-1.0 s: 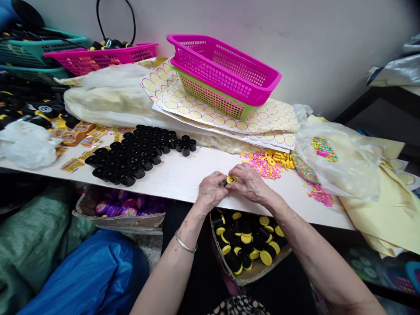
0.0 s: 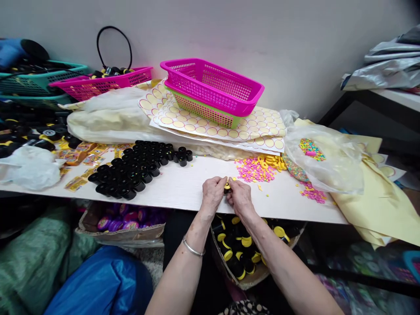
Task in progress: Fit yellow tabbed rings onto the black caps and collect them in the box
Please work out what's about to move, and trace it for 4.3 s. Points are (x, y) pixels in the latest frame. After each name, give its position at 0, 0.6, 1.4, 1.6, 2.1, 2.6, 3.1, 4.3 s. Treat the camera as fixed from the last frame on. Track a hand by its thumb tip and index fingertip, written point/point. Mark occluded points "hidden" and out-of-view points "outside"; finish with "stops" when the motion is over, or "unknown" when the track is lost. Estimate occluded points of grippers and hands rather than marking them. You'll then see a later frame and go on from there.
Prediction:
black cap: (227, 191) (226, 191) (272, 275) (277, 286) (277, 288) (278, 290) (279, 292) hidden
yellow tabbed ring: (227, 186) (226, 187) (273, 271) (278, 283) (296, 307) (277, 298) (285, 305) hidden
left hand: (227, 178)/(227, 188) (227, 180)/(228, 187) (286, 292)/(283, 260) (293, 306)/(287, 268) (298, 314)/(300, 314) outside/(286, 303) outside/(282, 275) (189, 165)/(182, 166)
right hand: (229, 177)/(229, 188) (227, 176)/(230, 184) (287, 255)/(271, 254) (301, 279)/(277, 264) outside/(279, 285) outside/(266, 284) outside/(275, 275) (281, 223)/(291, 228)

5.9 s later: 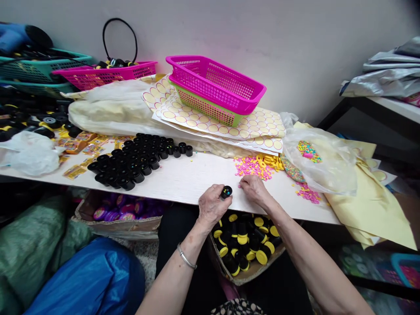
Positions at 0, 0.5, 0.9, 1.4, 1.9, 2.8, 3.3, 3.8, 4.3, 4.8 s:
black cap: (226, 192) (224, 192) (223, 192) (225, 190) (227, 190) (235, 187) (238, 191) (237, 189) (235, 192) (225, 194)
yellow tabbed ring: hidden hidden hidden hidden hidden hidden hidden hidden (276, 189) (226, 185)
left hand: (229, 197)/(228, 189) (228, 196)/(226, 195) (228, 196)/(227, 195) (229, 195)/(227, 192) (230, 196)/(226, 189) (233, 194)/(222, 179) (232, 192)/(225, 185) (231, 194)/(223, 183) (232, 194)/(228, 187) (227, 194)/(227, 194)
right hand: (241, 184)/(239, 187) (230, 188)/(228, 194) (231, 192)/(228, 196) (255, 177)/(254, 176) (246, 177)/(245, 180) (283, 281)/(268, 249) (289, 170)/(285, 170) (285, 168)/(281, 171) (277, 192)/(279, 194) (228, 191)/(226, 189)

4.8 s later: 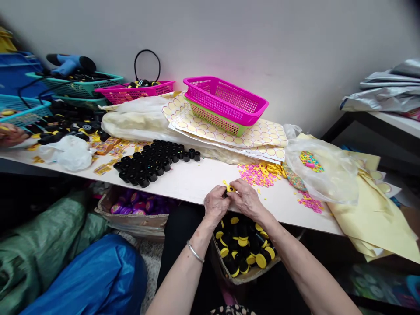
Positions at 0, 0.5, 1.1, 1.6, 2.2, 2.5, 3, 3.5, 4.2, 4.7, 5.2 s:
black cap: (227, 192) (226, 194) (231, 197) (226, 202) (246, 265) hidden hidden hidden hidden hidden hidden
yellow tabbed ring: (229, 187) (227, 189) (230, 193) (227, 197) (247, 263) (265, 284) (253, 273) (263, 264) hidden hidden hidden
black cap: (197, 156) (197, 156) (197, 156) (197, 156) (197, 156) (197, 156) (197, 156) (197, 156) (197, 153) (213, 177) (218, 191)
left hand: (230, 196)/(230, 196) (226, 188)/(229, 192) (228, 183)/(229, 192) (236, 206)/(233, 193) (258, 286)/(261, 260) (274, 304)/(277, 280) (258, 286)/(262, 281) (271, 291)/(270, 270) (204, 154)/(196, 158) (218, 177)/(215, 175) (222, 196)/(220, 189)
right hand: (230, 193)/(228, 191) (228, 193)/(228, 196) (229, 184)/(229, 189) (232, 195)/(234, 196) (266, 255)/(241, 242) (273, 307)/(250, 259) (251, 288)/(245, 260) (258, 270)/(251, 249) (268, 222)/(267, 221) (244, 177)/(243, 181) (235, 190)/(233, 194)

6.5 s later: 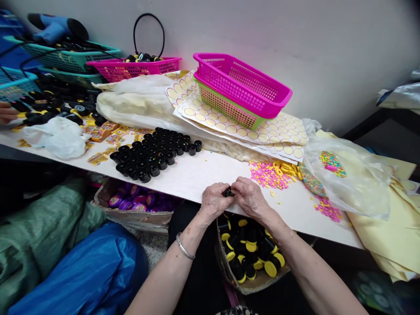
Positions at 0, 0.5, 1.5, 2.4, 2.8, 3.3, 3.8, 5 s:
black cap: (228, 192) (230, 191) (232, 190) (235, 190) (234, 191) (232, 198) (219, 202) (247, 257)
yellow tabbed ring: hidden hidden (288, 172) (236, 185) (234, 186) (231, 194) (218, 196) (243, 243)
left hand: (233, 198)/(233, 195) (232, 196)/(233, 191) (237, 198)/(231, 181) (234, 178)/(230, 192) (236, 182)/(236, 186) (233, 184)/(230, 187) (222, 185)/(217, 191) (253, 258)/(251, 235)
right hand: (236, 190)/(234, 196) (240, 186)/(235, 186) (285, 174)/(288, 168) (234, 191)/(235, 184) (230, 193)/(232, 184) (234, 186)/(227, 188) (220, 188)/(216, 192) (258, 232)/(248, 234)

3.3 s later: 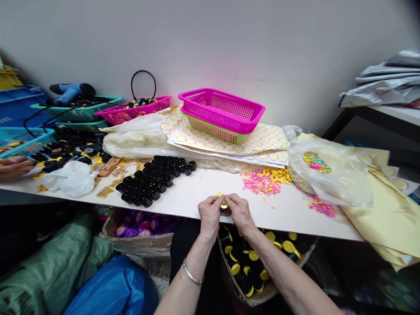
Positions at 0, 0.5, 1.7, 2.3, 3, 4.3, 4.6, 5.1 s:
black cap: (224, 208) (212, 214) (234, 253) hidden hidden hidden hidden hidden
yellow tabbed ring: (224, 205) (212, 209) (235, 248) outside (262, 260) hidden hidden hidden
black cap: (188, 170) (188, 170) (188, 170) (188, 170) (188, 170) (223, 197) stops
left hand: (224, 195)/(223, 198) (214, 198)/(212, 204) (246, 261)/(242, 239) outside (246, 272)/(255, 253) (225, 202)/(224, 196) stops
right hand: (225, 198)/(221, 200) (213, 201)/(211, 205) (246, 235)/(240, 239) outside/(271, 306) (263, 266)/(260, 250) (273, 190)/(270, 189) (271, 189)/(269, 192) (272, 191)/(269, 193)

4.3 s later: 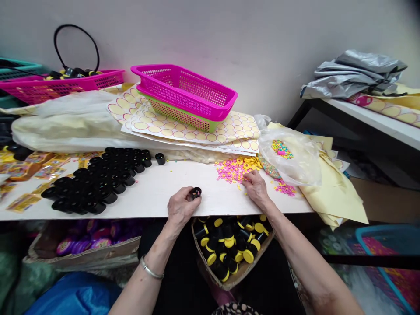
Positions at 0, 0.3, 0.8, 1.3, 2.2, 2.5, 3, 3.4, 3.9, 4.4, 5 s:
yellow tabbed ring: hidden hidden hidden hidden hidden hidden hidden hidden hidden (244, 165) (195, 218)
left hand: (198, 198)/(197, 192) (201, 198)/(198, 191) (200, 198)/(198, 191) (204, 198)/(199, 191) (201, 199)/(199, 194) (202, 200)/(199, 194) (202, 200)/(199, 198) (199, 201)/(199, 196) (199, 199)/(198, 194) (198, 201)/(192, 190) (195, 215)/(195, 212)
right hand: (245, 180)/(243, 179) (244, 180)/(241, 182) (245, 181)/(242, 183) (244, 182)/(242, 183) (216, 194)/(216, 198) (216, 195)/(214, 197) (201, 191)/(200, 195) (199, 193)/(199, 198) (231, 169)/(231, 169) (243, 170)/(243, 170) (195, 225)/(189, 218)

